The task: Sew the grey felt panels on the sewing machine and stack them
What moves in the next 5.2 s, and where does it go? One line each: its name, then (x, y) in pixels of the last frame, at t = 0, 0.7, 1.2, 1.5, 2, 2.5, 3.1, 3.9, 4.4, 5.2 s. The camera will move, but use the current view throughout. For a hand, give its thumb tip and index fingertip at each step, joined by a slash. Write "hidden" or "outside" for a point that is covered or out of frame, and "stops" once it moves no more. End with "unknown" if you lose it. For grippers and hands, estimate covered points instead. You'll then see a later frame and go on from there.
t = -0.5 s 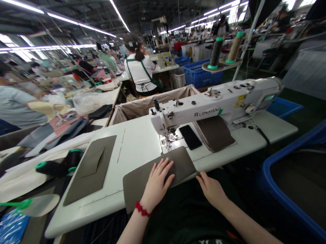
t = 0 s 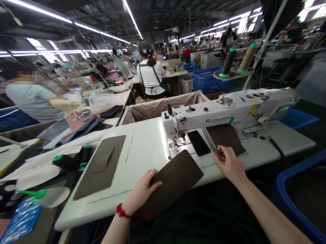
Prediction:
grey felt panel: (169, 183) (104, 162) stops
grey felt panel: (226, 140) (215, 145) (172, 187) (166, 192) (173, 177) (173, 177) (172, 175) (170, 167) (168, 156) (163, 140)
small thread snips: (220, 154) (213, 170) (197, 164) (189, 161) (179, 156) stops
left hand: (163, 182)/(161, 179) (101, 155)/(95, 157) (185, 189)/(187, 170) (171, 181)/(169, 163) (174, 164)/(176, 151) (174, 164)/(176, 151) (174, 162)/(176, 150) (170, 160)/(176, 157) (170, 160)/(176, 157) (170, 159)/(175, 153)
right hand: (215, 156)/(219, 147) (218, 170)/(209, 161) (170, 208)/(166, 211) (181, 156)/(174, 148) (182, 156)/(176, 148) stops

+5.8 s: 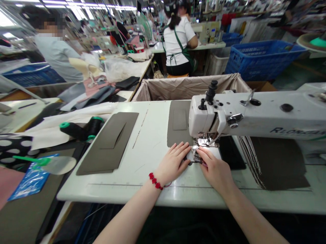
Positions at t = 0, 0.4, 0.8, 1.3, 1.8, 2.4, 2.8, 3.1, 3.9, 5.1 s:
grey felt panel: (180, 123) (179, 123) (179, 123) (179, 123) (173, 169) (178, 192) (181, 197) (180, 184) (179, 195) (148, 171)
small thread snips: (199, 162) (199, 162) (198, 162) (197, 160) (198, 160) (249, 218) (233, 215) (244, 213) (226, 205) (251, 231)
right hand: (204, 162)/(197, 150) (204, 162)/(197, 150) (204, 162)/(197, 151) (203, 162)/(197, 151) (203, 162)/(197, 153) (247, 222)/(243, 220) (231, 221)/(230, 219) (242, 219)/(239, 217) (228, 215)/(228, 214) (245, 230)/(240, 218)

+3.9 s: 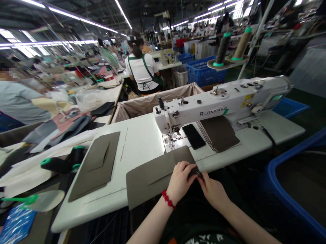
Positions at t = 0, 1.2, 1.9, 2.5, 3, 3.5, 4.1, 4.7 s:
grey felt panel: (160, 175) (135, 166) (98, 162) stops
grey felt panel: (220, 134) (220, 134) (220, 133) (188, 167) (165, 189) (170, 172) stops
small thread snips: (199, 174) (214, 182) (214, 147) (192, 151) (173, 154) (176, 154) stops
left hand: (195, 175)/(196, 168) (121, 168)/(124, 165) (114, 159)/(104, 150) (170, 161)/(170, 147) (164, 180)/(164, 164) (171, 165)/(171, 149) (170, 162)/(170, 146) (170, 161)/(170, 146)
right hand: (200, 179)/(201, 180) (211, 183)/(208, 178) (211, 146)/(213, 132) (185, 216)/(183, 209) (177, 153)/(167, 147) (178, 153)/(172, 146) stops

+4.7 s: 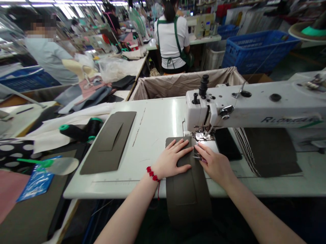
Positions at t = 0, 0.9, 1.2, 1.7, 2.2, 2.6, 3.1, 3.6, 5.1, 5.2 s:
grey felt panel: (186, 178) (183, 167) (183, 161) (182, 148) (179, 134) (177, 126) (177, 119) (177, 118) (167, 145) (163, 157)
small thread snips: (199, 157) (199, 158) (199, 158) (199, 158) (199, 158) (199, 158) (200, 158) (199, 157) (201, 193) (221, 189)
left hand: (190, 167)/(194, 148) (187, 163)/(194, 157) (186, 162)/(194, 156) (186, 162)/(192, 154) (187, 162)/(192, 153) (186, 159)/(191, 149) (187, 155)/(188, 141) (186, 155)/(188, 141) (177, 151)/(172, 141) (173, 160)/(169, 147)
right hand: (202, 158)/(196, 146) (201, 158)/(196, 147) (201, 158)/(195, 147) (201, 158)/(196, 147) (202, 158)/(196, 147) (202, 158)/(196, 148) (203, 158)/(196, 148) (203, 159)/(196, 149) (206, 190)/(195, 175) (225, 193)/(217, 173)

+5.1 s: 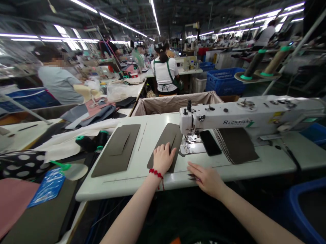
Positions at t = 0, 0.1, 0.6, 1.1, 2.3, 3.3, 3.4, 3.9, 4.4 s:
grey felt panel: (167, 146) (165, 155) (170, 172) (178, 168) (180, 168) (121, 150) stops
small thread snips: (194, 178) (207, 173) (232, 195) (220, 182) (221, 182) (217, 186) stops
left hand: (175, 150)/(170, 143) (172, 156)/(169, 148) (162, 183)/(172, 175) (209, 180)/(209, 170) (187, 167)/(186, 156) (113, 141)/(111, 140) (113, 141)/(111, 140) (133, 154)/(125, 143) (130, 154)/(123, 144)
right hand: (197, 176)/(189, 165) (211, 176)/(204, 162) (226, 192)/(225, 195) (220, 186)/(221, 188) (220, 186)/(217, 175) (214, 184)/(214, 170) (214, 184)/(214, 170) (214, 186)/(213, 170) (215, 187)/(213, 171)

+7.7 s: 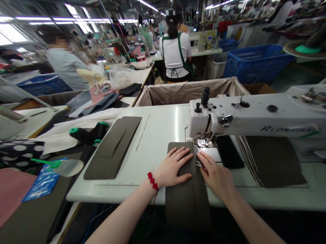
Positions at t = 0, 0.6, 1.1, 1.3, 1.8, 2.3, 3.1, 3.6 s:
grey felt panel: (185, 184) (186, 182) (185, 184) (185, 180) (185, 169) (184, 157) (180, 137) (179, 129)

